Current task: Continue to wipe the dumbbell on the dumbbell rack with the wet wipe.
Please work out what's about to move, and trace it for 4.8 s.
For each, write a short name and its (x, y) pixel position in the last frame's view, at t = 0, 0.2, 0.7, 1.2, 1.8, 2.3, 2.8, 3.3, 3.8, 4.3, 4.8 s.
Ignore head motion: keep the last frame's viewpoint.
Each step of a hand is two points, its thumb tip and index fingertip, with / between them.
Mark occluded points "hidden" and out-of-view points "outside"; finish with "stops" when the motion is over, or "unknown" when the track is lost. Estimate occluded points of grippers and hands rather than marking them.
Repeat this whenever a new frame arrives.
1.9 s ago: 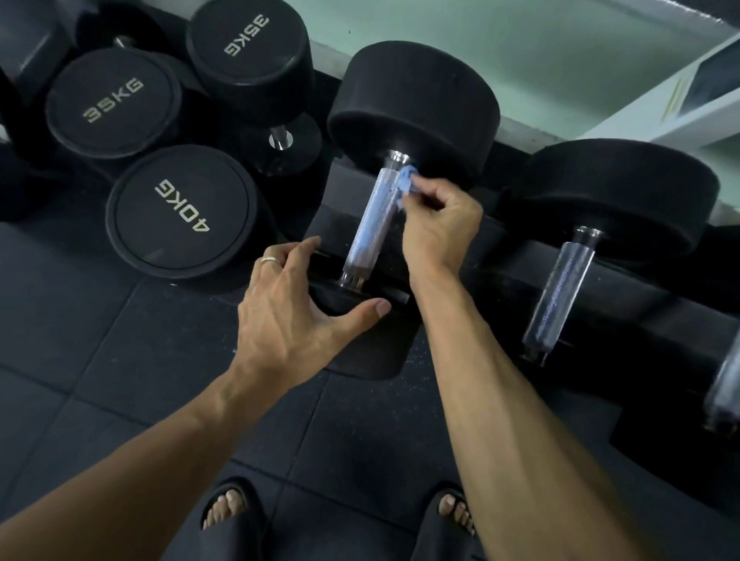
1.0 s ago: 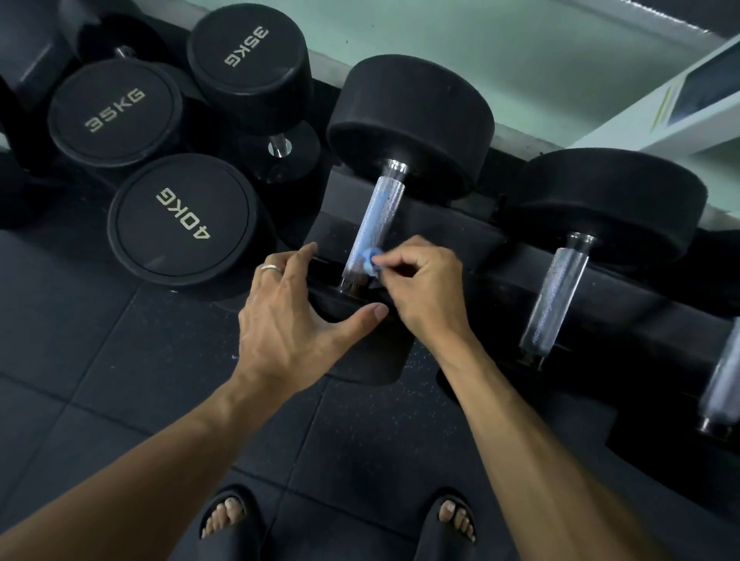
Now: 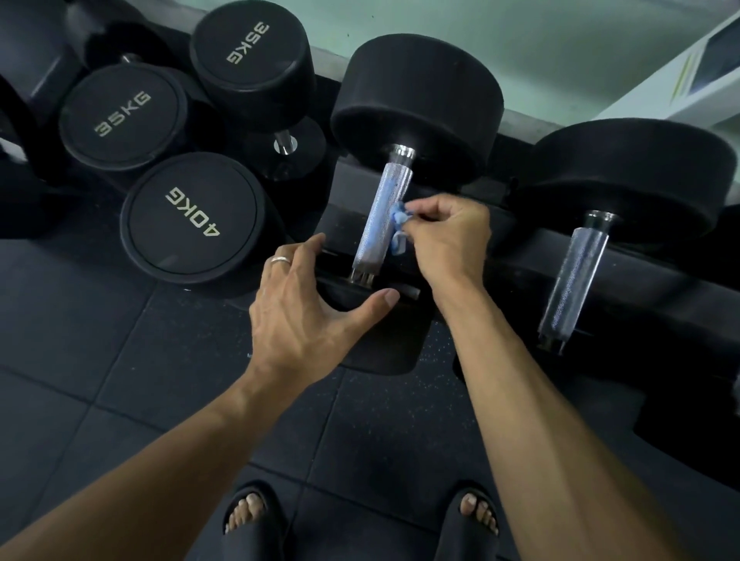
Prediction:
crumpled blue wet wipe: (400, 224) (389, 254) (412, 182) (399, 232) (395, 253) (406, 223) (382, 194) (377, 204) (367, 211) (395, 263) (410, 255)
left hand: (395, 293)/(321, 229) (395, 291)/(321, 231) (394, 291)/(323, 231) (393, 289)/(325, 233) (391, 289)/(322, 233) (392, 289)/(324, 234) (392, 290)/(325, 234) (391, 290)/(325, 235) (391, 292)/(325, 234) (391, 289)/(327, 236) (395, 287)/(338, 234)
right hand: (398, 218)/(401, 210) (385, 258)/(381, 255) (409, 190)/(413, 170) (405, 232)/(390, 219) (425, 224)/(389, 242) (472, 185)/(391, 210) (477, 178)/(394, 196) (486, 174)/(389, 202) (464, 176)/(374, 205) (427, 202)/(392, 254) (425, 243)/(413, 230)

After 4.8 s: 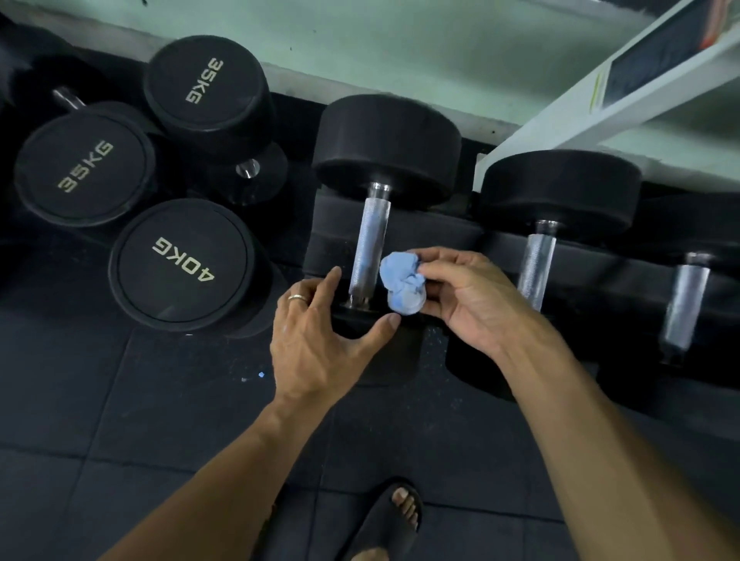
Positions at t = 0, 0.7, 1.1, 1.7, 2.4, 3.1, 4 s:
crumpled blue wet wipe: (402, 281) (333, 251) (355, 213) (358, 248) (359, 228) (354, 261) (358, 228)
left hand: (398, 314)/(334, 268) (322, 249)/(328, 237) (358, 212)/(357, 201) (353, 251)/(371, 239) (353, 248)/(369, 223) (349, 273)/(364, 251) (355, 243)/(355, 227)
right hand: (413, 269)/(403, 261) (362, 287)/(348, 255) (379, 312)/(403, 296) (383, 311)/(398, 301) (385, 312)/(398, 305) (374, 307)/(400, 302) (375, 307)/(397, 305)

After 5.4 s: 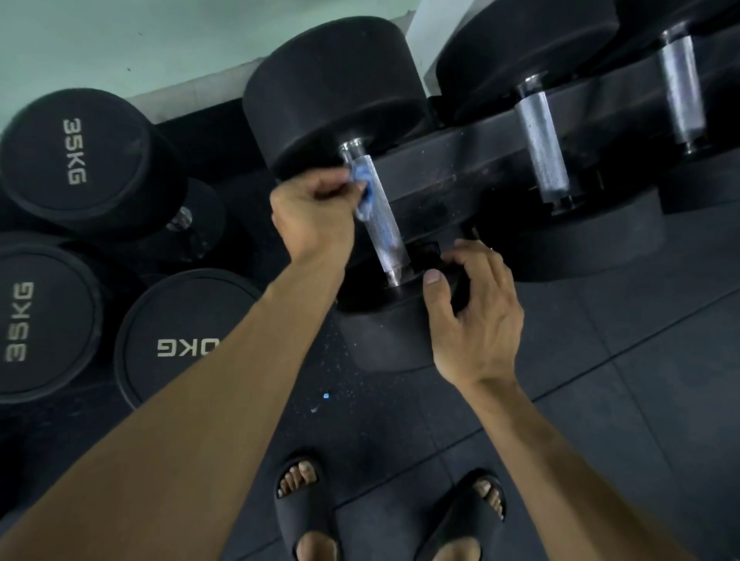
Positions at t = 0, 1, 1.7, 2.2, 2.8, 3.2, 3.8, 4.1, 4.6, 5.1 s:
crumpled blue wet wipe: (363, 191) (377, 216) (392, 227) (365, 161) (369, 175) (392, 198) (408, 270) (405, 245) (584, 225) hidden
left hand: (362, 187)/(355, 173) (375, 215)/(371, 204) (385, 217)/(389, 212) (341, 176)/(350, 155) (342, 179)/(363, 163) (378, 191)/(392, 194) (407, 258)/(427, 258) (399, 235)/(413, 233) (576, 203)/(592, 198) unknown
right hand: (435, 269)/(440, 258) (435, 270)/(438, 258) (436, 267)/(437, 257) (432, 271)/(436, 260) (433, 272)/(436, 259) (433, 289)/(450, 235) (433, 288)/(448, 238) (427, 287)/(456, 233) (691, 247)/(693, 194) unknown

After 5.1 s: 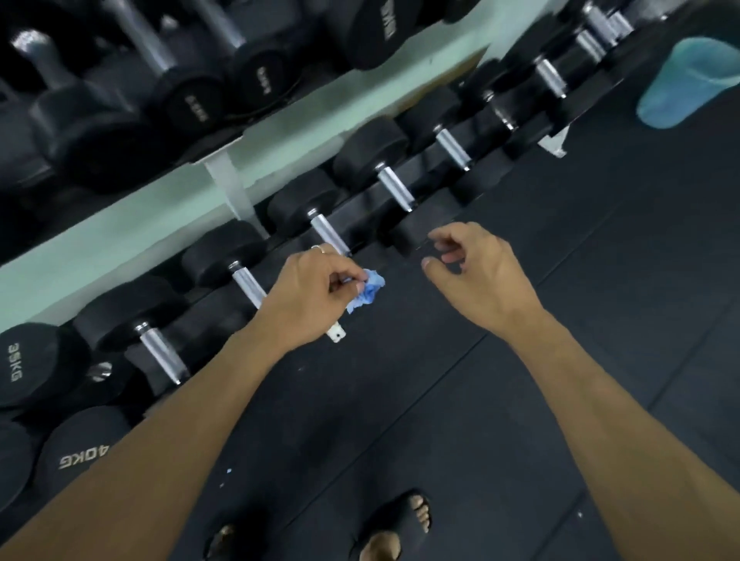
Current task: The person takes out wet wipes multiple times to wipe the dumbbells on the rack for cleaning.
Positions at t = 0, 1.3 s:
crumpled blue wet wipe: (367, 289) outside
left hand: (356, 283)/(366, 279) outside
right hand: (424, 259)/(428, 235) outside

